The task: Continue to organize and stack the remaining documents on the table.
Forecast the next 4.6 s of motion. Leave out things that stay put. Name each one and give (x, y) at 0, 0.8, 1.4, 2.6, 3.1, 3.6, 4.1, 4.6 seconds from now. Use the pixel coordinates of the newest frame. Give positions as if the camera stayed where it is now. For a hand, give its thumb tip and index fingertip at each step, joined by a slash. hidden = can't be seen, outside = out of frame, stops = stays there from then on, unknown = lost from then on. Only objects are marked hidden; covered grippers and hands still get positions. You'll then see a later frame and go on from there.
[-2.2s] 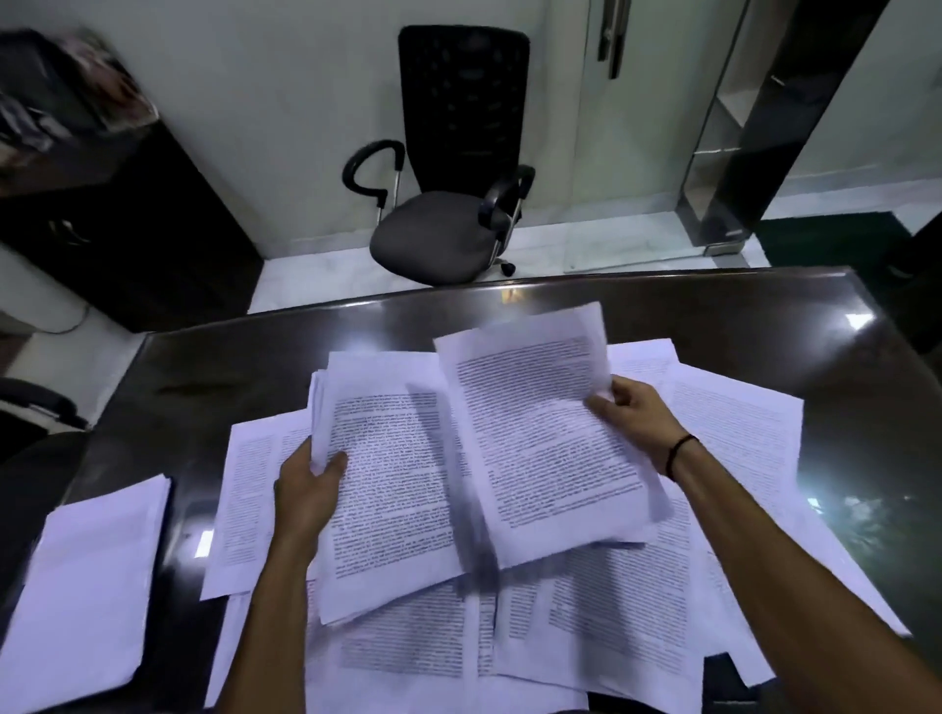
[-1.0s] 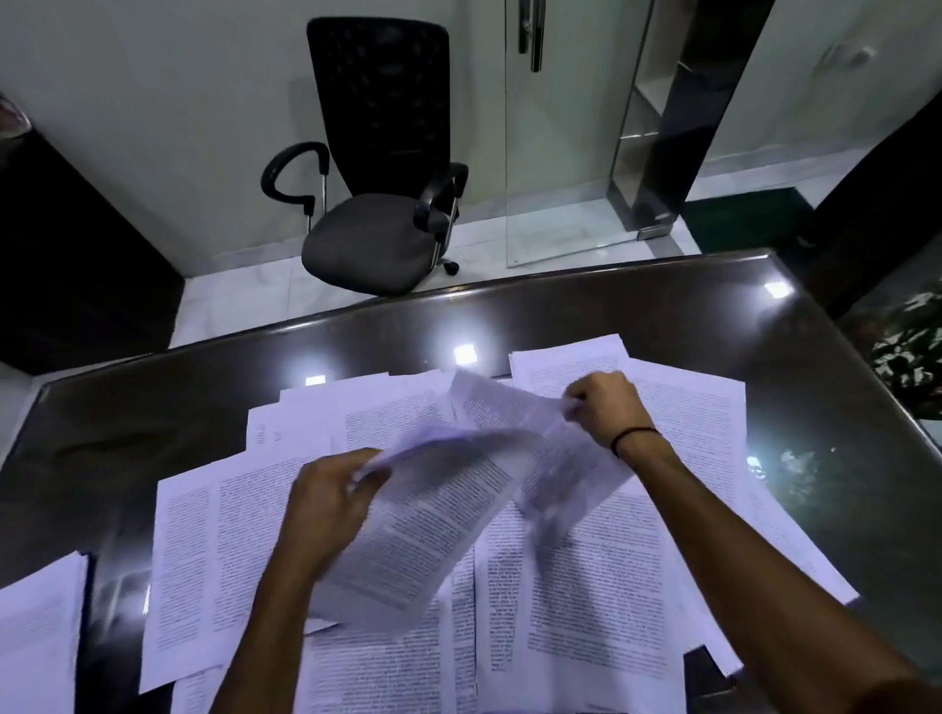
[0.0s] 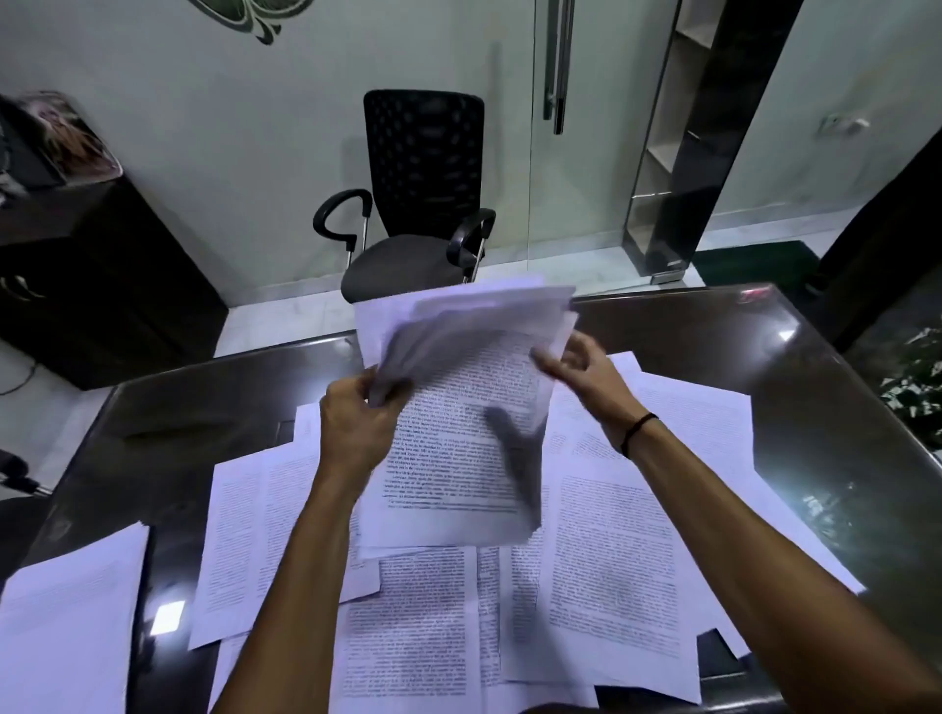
stack of printed pages: (456, 420) (470, 521) (467, 523) (437, 510) (323, 506) (313, 519) (354, 483) (216, 526)
printed sheet: (615, 574) (610, 546) (622, 526) hidden hidden hidden hidden hidden
left hand: (409, 380)/(402, 377) (424, 487)/(419, 477) (432, 485)/(429, 472) (386, 482)/(385, 469) (256, 480)/(276, 481) (248, 468)/(244, 460) (333, 514)/(299, 500) (162, 555)/(177, 532)
right hand: (531, 358)/(541, 346) (595, 546)/(648, 522) (673, 519)/(674, 520) (485, 494)/(483, 465) (379, 462)/(416, 463) (370, 431)/(394, 443) (403, 492)/(405, 468) (266, 501)/(258, 472)

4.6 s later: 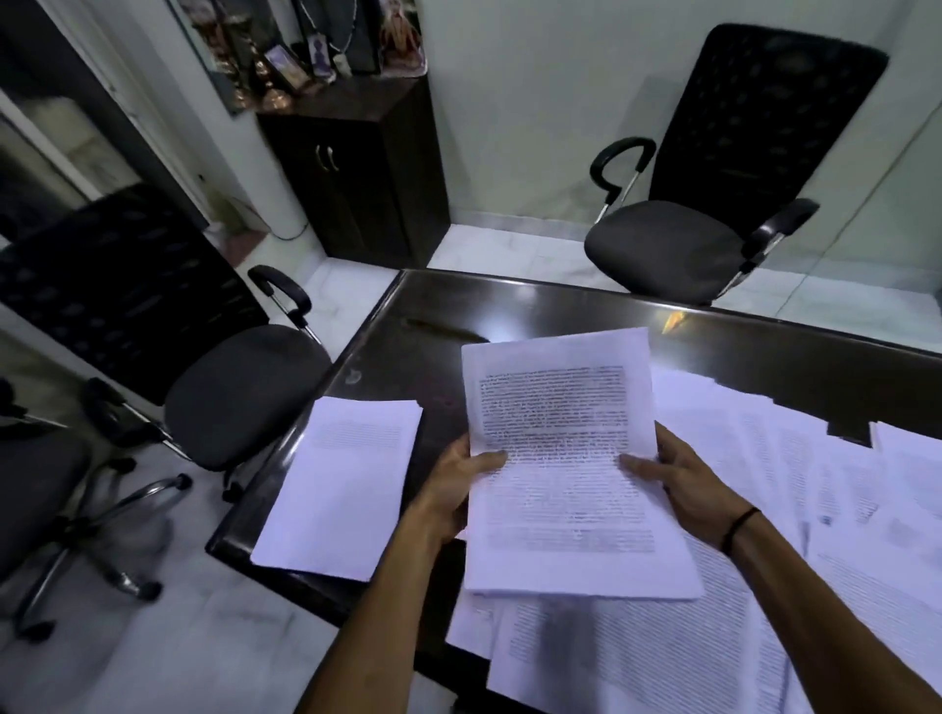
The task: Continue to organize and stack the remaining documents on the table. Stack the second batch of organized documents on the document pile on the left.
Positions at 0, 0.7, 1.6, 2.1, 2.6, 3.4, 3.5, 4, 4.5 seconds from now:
stack of printed pages: (567, 464) (403, 484) (350, 487) (354, 467) stops
bundle of printed pages: hidden (568, 467) (568, 467) (568, 467) (571, 471) (513, 483) (503, 477) (540, 470) (635, 589)
printed sheet: hidden hidden hidden (662, 599) (662, 599) (662, 618) (670, 604) (673, 569) (714, 626)
left hand: (501, 463)/(504, 444) (350, 482)/(358, 455) (309, 471)/(298, 455) (482, 452)/(475, 444) (540, 465)/(519, 463) (482, 448)/(476, 442) (473, 436)/(466, 429) (536, 438)/(541, 438) (653, 516)/(661, 525)
right hand: (611, 461)/(600, 425) (433, 459)/(431, 431) (395, 467)/(409, 465) (526, 465)/(553, 461) (603, 487)/(628, 480) (705, 600)/(740, 596) (719, 594)/(724, 594) (729, 567)/(723, 552) (710, 519)/(678, 510)

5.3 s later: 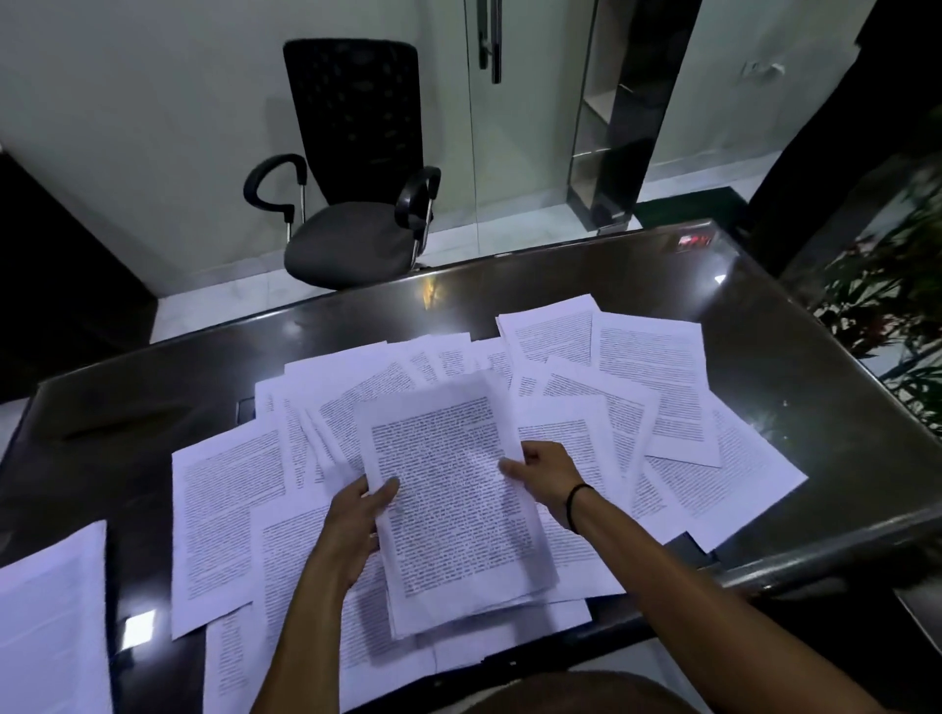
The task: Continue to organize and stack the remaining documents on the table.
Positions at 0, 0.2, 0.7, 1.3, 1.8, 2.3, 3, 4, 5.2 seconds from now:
bundle of printed pages: (449, 498) (448, 501) (427, 501) (452, 489) (443, 499) (382, 489) (483, 496) (409, 531) (410, 518)
printed sheet: (567, 449) (567, 449) (551, 490) hidden hidden hidden hidden hidden hidden
printed sheet: hidden hidden hidden (574, 452) (556, 477) (547, 459) hidden hidden hidden
printed sheet: hidden hidden hidden (608, 407) (608, 407) (608, 407) (608, 407) (608, 407) (576, 399)
left hand: (392, 472)/(402, 472) (391, 483)/(388, 473) (368, 479)/(363, 470) (369, 454)/(382, 454) (388, 475)/(379, 468) (318, 458)/(317, 460) (417, 466)/(420, 460) (371, 515)/(337, 505) (563, 490)/(550, 477)
right hand: (498, 465)/(501, 468) (535, 479)/(559, 453) (581, 476)/(592, 466) (492, 461)/(492, 462) (554, 487)/(589, 446) (567, 446)/(571, 437) (499, 465)/(501, 455) (524, 487)/(565, 468) (579, 433)/(623, 445)

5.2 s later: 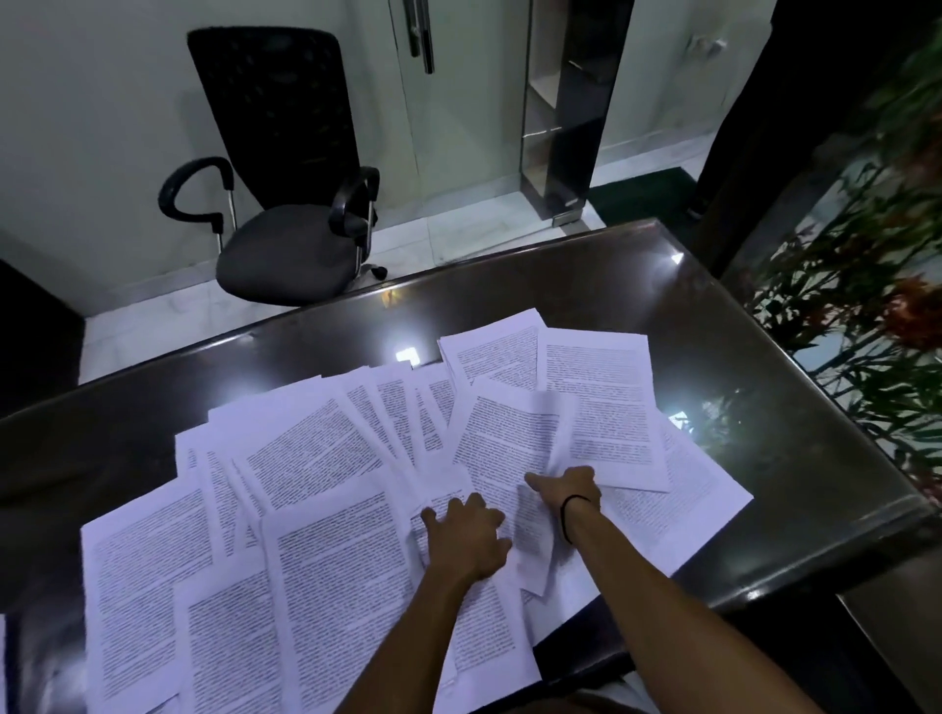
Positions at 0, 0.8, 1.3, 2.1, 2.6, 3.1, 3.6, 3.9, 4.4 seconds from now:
bundle of printed pages: (346, 596) (346, 596) (346, 596) (346, 596) (351, 603) (342, 575) stops
printed sheet: (508, 456) (481, 412) (417, 402) (276, 630) hidden hidden hidden hidden hidden
printed sheet: (603, 405) (603, 405) (603, 405) (603, 405) (603, 405) (603, 405) (610, 387) (537, 383) (433, 448)
printed sheet: (493, 353) (493, 353) (493, 353) (493, 353) (493, 353) (493, 353) (493, 353) (502, 364) (519, 385)
left hand: (508, 537)/(496, 519) (419, 400)/(417, 400) (299, 411)/(306, 405) (274, 560)/(277, 556) (295, 580)/(269, 568) (514, 445)/(500, 431) (562, 406)/(553, 412) (484, 398)/(474, 404) (392, 469)/(383, 471)
right hand: (524, 470)/(571, 475) (526, 378)/(524, 377) (477, 360)/(477, 364) (384, 529)/(389, 516) (398, 539)/(420, 523) (586, 425)/(608, 419) (629, 394)/(638, 391) (566, 379)/(571, 378) (549, 392)/(568, 389)

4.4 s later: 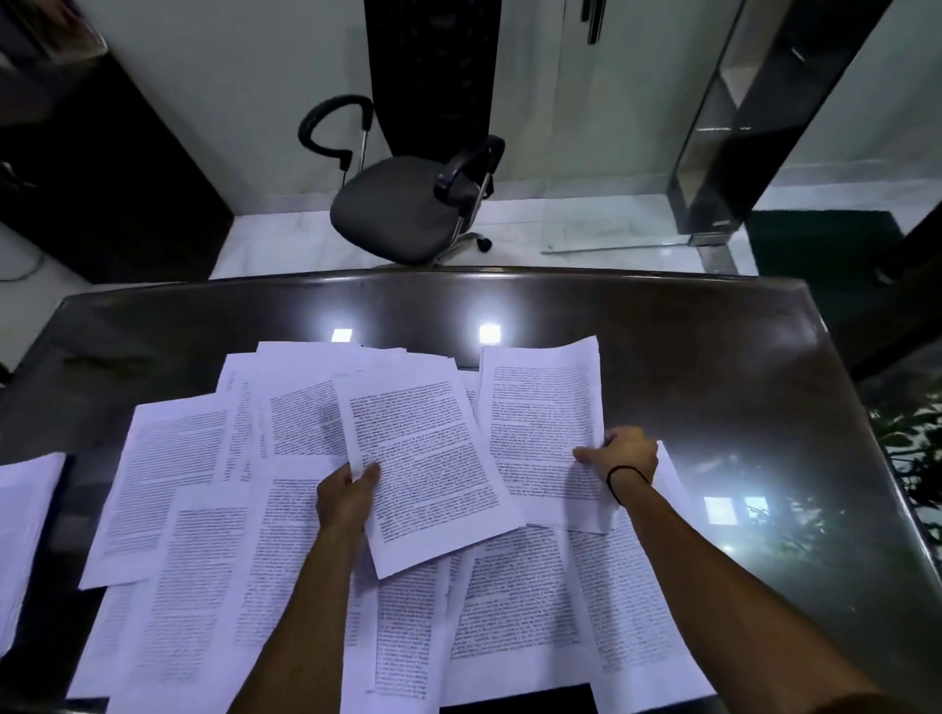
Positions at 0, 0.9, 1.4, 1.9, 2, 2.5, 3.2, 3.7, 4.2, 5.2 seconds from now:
bundle of printed pages: (287, 552) (287, 552) (287, 552) (293, 561) (295, 564) (301, 573) (240, 493) (217, 474) (197, 489) (228, 522)
printed sheet: (424, 464) (378, 510) (348, 635) hidden hidden hidden hidden hidden hidden hidden
printed sheet: (542, 431) (554, 431) (462, 613) (340, 559) (327, 567) hidden hidden hidden hidden hidden
printed sheet: (319, 409) (319, 409) (319, 409) (319, 409) (319, 409) (319, 409) hidden hidden hidden (341, 439)
left hand: (380, 466)/(374, 463) (323, 488)/(321, 479) (376, 545)/(396, 533) (229, 547)/(264, 555) (210, 536)/(249, 542) (254, 544)/(241, 540) (183, 487)/(193, 458) (136, 448)/(149, 441) (89, 439)/(107, 430) (166, 527)/(169, 512)
right hand: (573, 451)/(597, 455) (605, 457)/(591, 458) (399, 515)/(384, 521) (345, 518)/(393, 494) (339, 528)/(374, 513) (330, 544)/(378, 523) (276, 483)/(296, 460) (239, 452)/(279, 427) (231, 392)/(259, 409) (332, 458)/(368, 436)

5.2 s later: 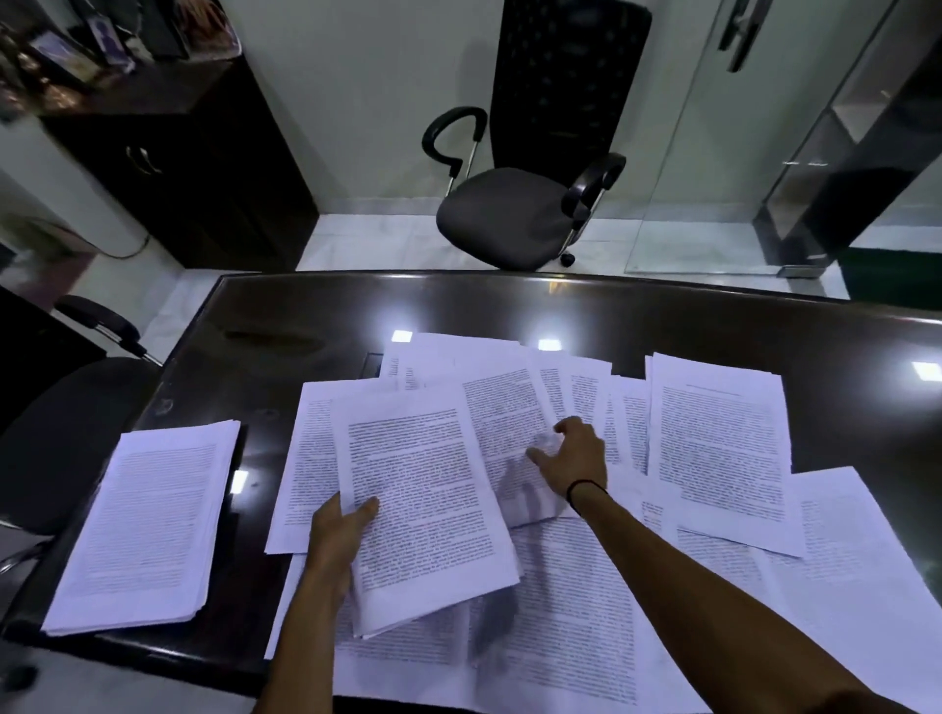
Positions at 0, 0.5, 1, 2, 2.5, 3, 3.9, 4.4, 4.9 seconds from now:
bundle of printed pages: (422, 504) (379, 478) (327, 467) (391, 477) (361, 459) (473, 462) (588, 498) (597, 471) (568, 444)
printed sheet: hidden hidden hidden (513, 430) (542, 432) (485, 444) hidden hidden hidden
printed sheet: (721, 449) (721, 449) (721, 449) (721, 449) (721, 449) (721, 449) (721, 449) (714, 446) (746, 409)
left hand: (377, 501)/(375, 487) (340, 486)/(337, 472) (286, 464)/(281, 449) (349, 478)/(346, 468) (323, 450)/(324, 437) (404, 450)/(416, 433) (530, 470)/(523, 455) (539, 456)/(525, 440) (515, 418)/(495, 405)
right hand: (525, 451)/(555, 433) (512, 449)/(550, 426) (531, 428)/(531, 422) (528, 446)/(577, 415) (581, 378)/(565, 384) (425, 429)/(402, 420) (662, 477)/(678, 478) (744, 453)/(799, 441) (808, 408)/(805, 410)

